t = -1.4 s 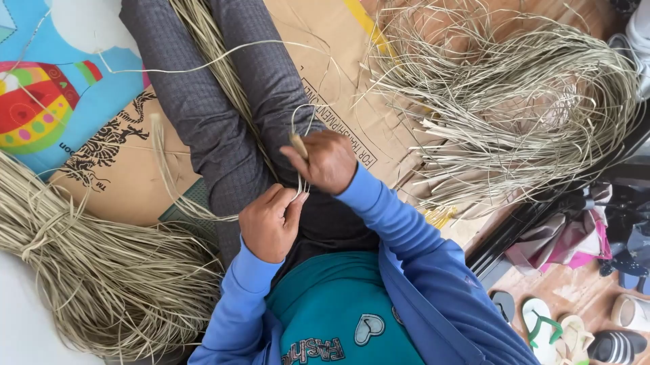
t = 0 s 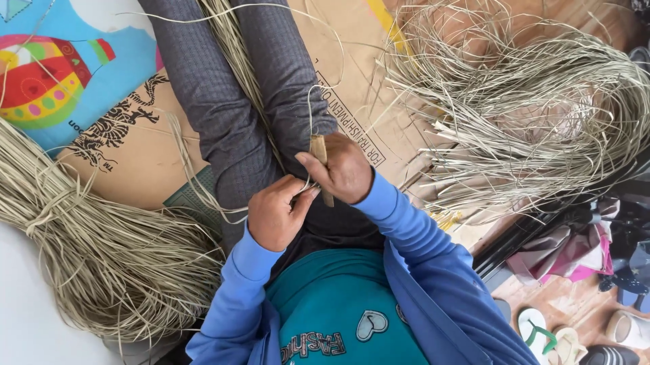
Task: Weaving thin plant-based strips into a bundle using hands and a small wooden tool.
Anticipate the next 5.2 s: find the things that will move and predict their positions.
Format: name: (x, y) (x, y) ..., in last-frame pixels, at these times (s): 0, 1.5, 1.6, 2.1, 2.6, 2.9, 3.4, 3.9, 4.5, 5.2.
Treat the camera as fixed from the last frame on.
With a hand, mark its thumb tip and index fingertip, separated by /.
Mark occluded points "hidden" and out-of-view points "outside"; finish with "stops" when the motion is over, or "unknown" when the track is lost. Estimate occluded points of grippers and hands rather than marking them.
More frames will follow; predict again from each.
small flat wooden stick tool: (321, 162) (311, 169) (307, 163) (361, 111) (400, 95) (312, 172) (367, 95) (452, 105) (308, 173) (348, 173)
small bunch of thin plant strips: (305, 189) (308, 196) (308, 195) (267, 259) (267, 234) (309, 214) (241, 285) (286, 186) (295, 186) (269, 187)
left hand: (316, 186)/(309, 196) (314, 195)/(298, 212) (314, 196)/(299, 213) (271, 261)/(253, 277) (269, 236)/(265, 247) (306, 214)/(297, 222) (257, 287)/(223, 310) (283, 179)/(295, 192) (300, 182)/(294, 197) (261, 186)/(265, 198)
right hand: (298, 157)/(323, 173) (286, 171)/(308, 177) (285, 165)/(310, 173) (349, 94)/(363, 113) (395, 71)/(392, 82) (288, 177)/(314, 187) (358, 84)/(368, 106) (442, 93)/(423, 97) (308, 181)/(310, 177) (355, 157)/(362, 187)

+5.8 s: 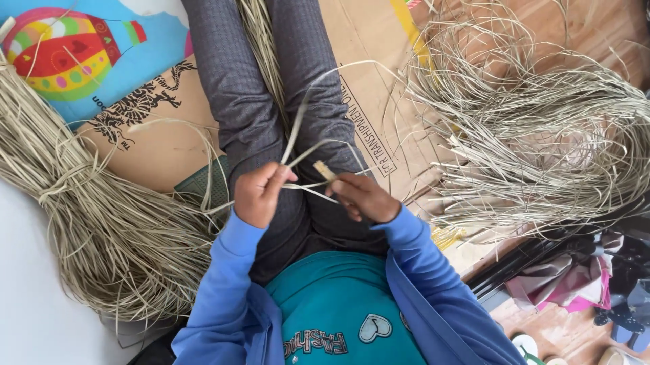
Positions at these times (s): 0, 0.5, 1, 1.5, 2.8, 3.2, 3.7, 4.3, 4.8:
small flat wooden stick tool: (333, 182) (316, 180) (409, 174) (316, 210) (351, 171) (432, 147) (322, 174) (347, 179) (443, 145)
small bunch of thin plant strips: (285, 174) (306, 183) (253, 168) (257, 163) (273, 171) (242, 155) (282, 171) (277, 168) (241, 160)
left hand: (285, 168)/(293, 180) (310, 176)/(301, 194) (251, 163)/(250, 172) (259, 156)/(265, 169) (274, 174)/(270, 177) (248, 158)/(243, 164) (285, 168)/(287, 169) (280, 170)/(274, 174) (246, 161)/(238, 166)
right hand: (338, 184)/(332, 194) (316, 172)/(323, 201) (421, 155)/(418, 187) (315, 217)/(315, 222) (357, 162)/(360, 187) (448, 136)/(431, 153) (322, 177)/(316, 189) (350, 165)/(355, 191) (465, 130)/(441, 145)

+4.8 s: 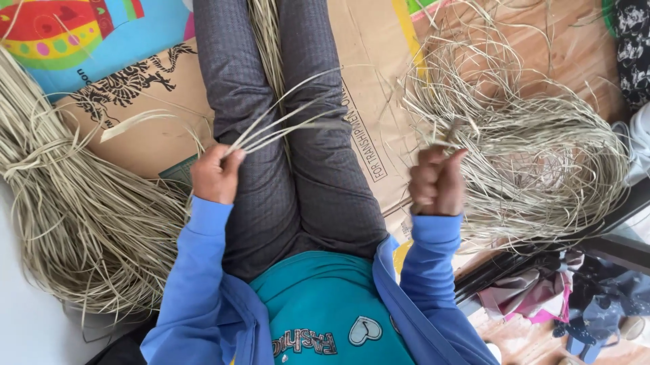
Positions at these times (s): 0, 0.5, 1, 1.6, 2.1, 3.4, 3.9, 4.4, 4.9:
small flat wooden stick tool: (443, 154) (306, 170) (304, 173) (354, 153) (370, 151) (549, 155) (372, 160) (368, 167) (422, 155)
small bunch of thin plant strips: (240, 150) (294, 170) (300, 182) (257, 181) (177, 163) (308, 157) (336, 164) (336, 168) (298, 146)
left hand: (245, 152)/(236, 156) (298, 172)/(292, 174) (296, 182)/(293, 190) (224, 187)/(226, 198) (56, 162)/(56, 158) (277, 157)/(276, 157) (340, 169)/(338, 167) (342, 171)/(342, 170) (301, 157)/(294, 152)
right hand: (465, 142)/(442, 154) (306, 170)/(301, 184) (307, 168)/(309, 193) (364, 141)/(358, 166) (371, 149)/(363, 164) (559, 158)/(536, 151) (353, 159)/(354, 158) (348, 164)/(350, 166) (413, 144)/(411, 145)

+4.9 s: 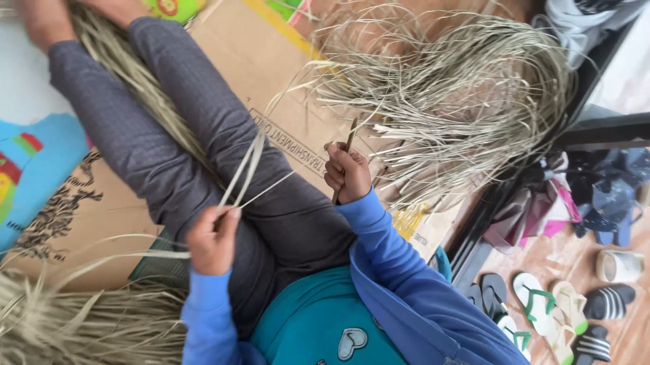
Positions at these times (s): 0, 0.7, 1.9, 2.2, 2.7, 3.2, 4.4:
small flat wooden stick tool: (346, 152) (392, 131) (285, 142) (330, 115) (306, 194) (252, 191) (239, 200)
small bunch of thin plant strips: (230, 205) (166, 222) (251, 223) (196, 271) (211, 235) (213, 236) (229, 209)
left hand: (240, 211)/(233, 209) (166, 232)/(159, 228) (256, 225)/(250, 235) (184, 291)/(193, 290) (220, 236)/(217, 242) (203, 243)/(202, 250) (219, 214)/(224, 215)
right hand: (333, 147)/(332, 148) (383, 125)/(383, 121) (269, 144)/(291, 155) (321, 99)/(332, 124) (301, 187)/(289, 167) (228, 189)/(264, 191) (244, 202)/(245, 219)

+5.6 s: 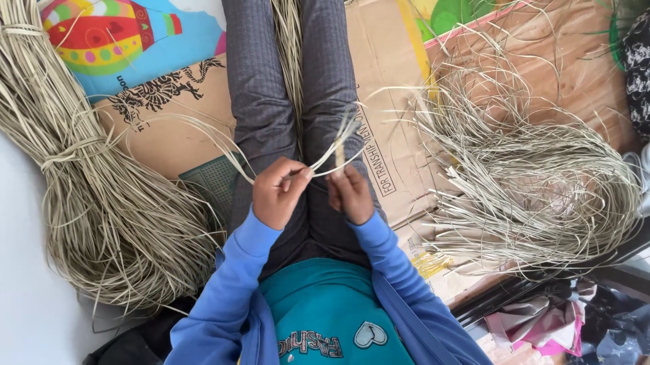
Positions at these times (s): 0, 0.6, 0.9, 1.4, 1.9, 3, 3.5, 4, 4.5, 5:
small flat wooden stick tool: (340, 165) (331, 165) (323, 173) (329, 179) (384, 166) (351, 177) (390, 188) (333, 166) (372, 176) (348, 177)
small bunch of thin plant strips: (310, 170) (324, 173) (325, 177) (327, 181) (283, 154) (316, 168) (251, 145) (315, 167) (295, 170) (276, 157)
left hand: (311, 168)/(308, 175) (323, 174)/(321, 173) (323, 175)/(324, 173) (324, 183)/(322, 183) (279, 156)/(275, 155) (299, 173)/(299, 167) (247, 150)/(243, 146) (311, 171)/(307, 166) (285, 168)/(283, 171) (277, 162)/(270, 157)
right hand: (339, 172)/(330, 178) (334, 170)/(325, 183) (330, 173)/(320, 196) (335, 177)/(332, 202) (391, 165)/(380, 179) (358, 172)/(356, 198) (405, 170)/(385, 179) (331, 177)/(326, 185) (378, 171)/(380, 201) (346, 179)/(344, 194)

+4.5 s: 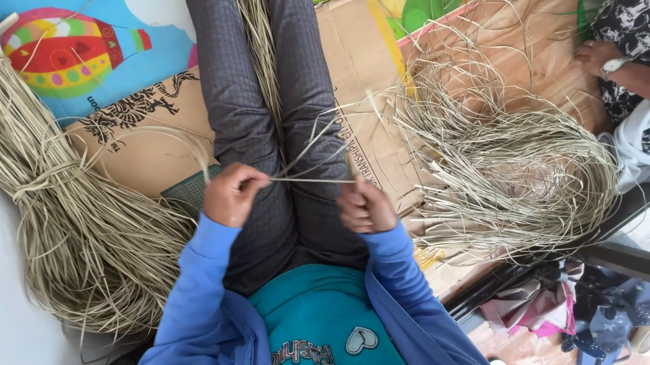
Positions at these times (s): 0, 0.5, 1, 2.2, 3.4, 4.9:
small flat wooden stick tool: (354, 177) (331, 180) (286, 173) (386, 162) (447, 138) (359, 129)
small bunch of thin plant strips: (276, 178) (256, 167) (285, 179) (190, 183) (292, 169) (320, 198)
left hand: (267, 177)/(265, 180) (258, 172)/(250, 167) (278, 182)/(276, 179) (43, 194)/(56, 196) (279, 176)/(277, 181) (329, 200)/(316, 208)
right hand: (360, 172)/(365, 202) (330, 183)/(329, 198) (288, 175)/(289, 195) (392, 159)/(376, 179) (457, 136)/(437, 134) (350, 129)/(359, 148)

